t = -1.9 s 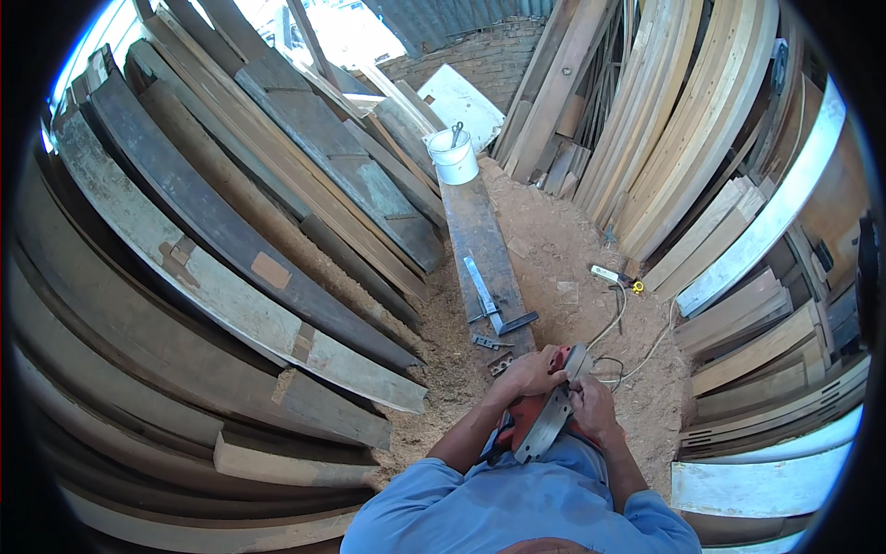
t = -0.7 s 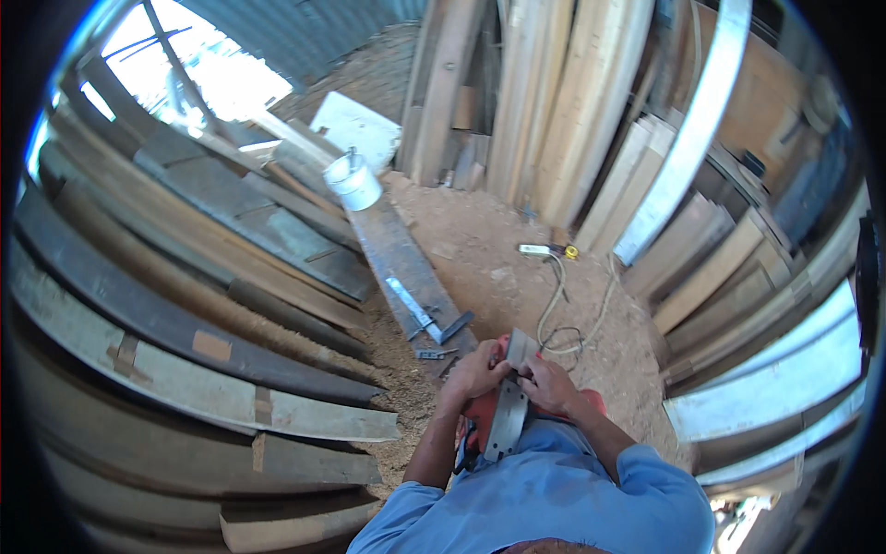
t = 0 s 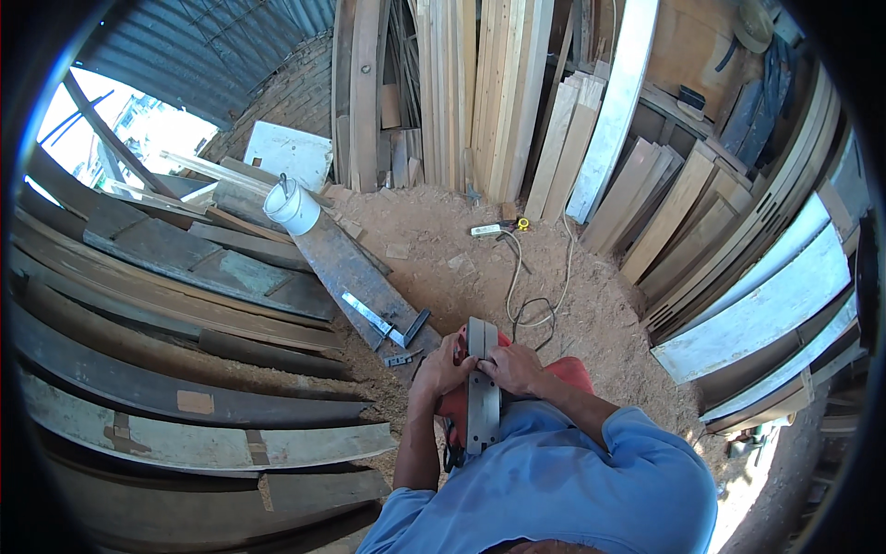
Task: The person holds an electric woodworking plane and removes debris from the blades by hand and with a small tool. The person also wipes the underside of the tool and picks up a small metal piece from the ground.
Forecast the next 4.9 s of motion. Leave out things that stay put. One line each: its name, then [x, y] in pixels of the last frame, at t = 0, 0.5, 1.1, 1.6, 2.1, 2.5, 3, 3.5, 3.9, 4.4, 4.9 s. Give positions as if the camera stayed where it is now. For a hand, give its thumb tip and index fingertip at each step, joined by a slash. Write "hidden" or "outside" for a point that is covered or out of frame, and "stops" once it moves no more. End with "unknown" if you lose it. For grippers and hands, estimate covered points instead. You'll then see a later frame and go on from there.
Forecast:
right hand: [484, 370]/[494, 362] [487, 369]/[486, 360] [503, 351]/[496, 353] [492, 353]/[482, 354] [475, 366]/[481, 361] [477, 366]/[479, 360] stops

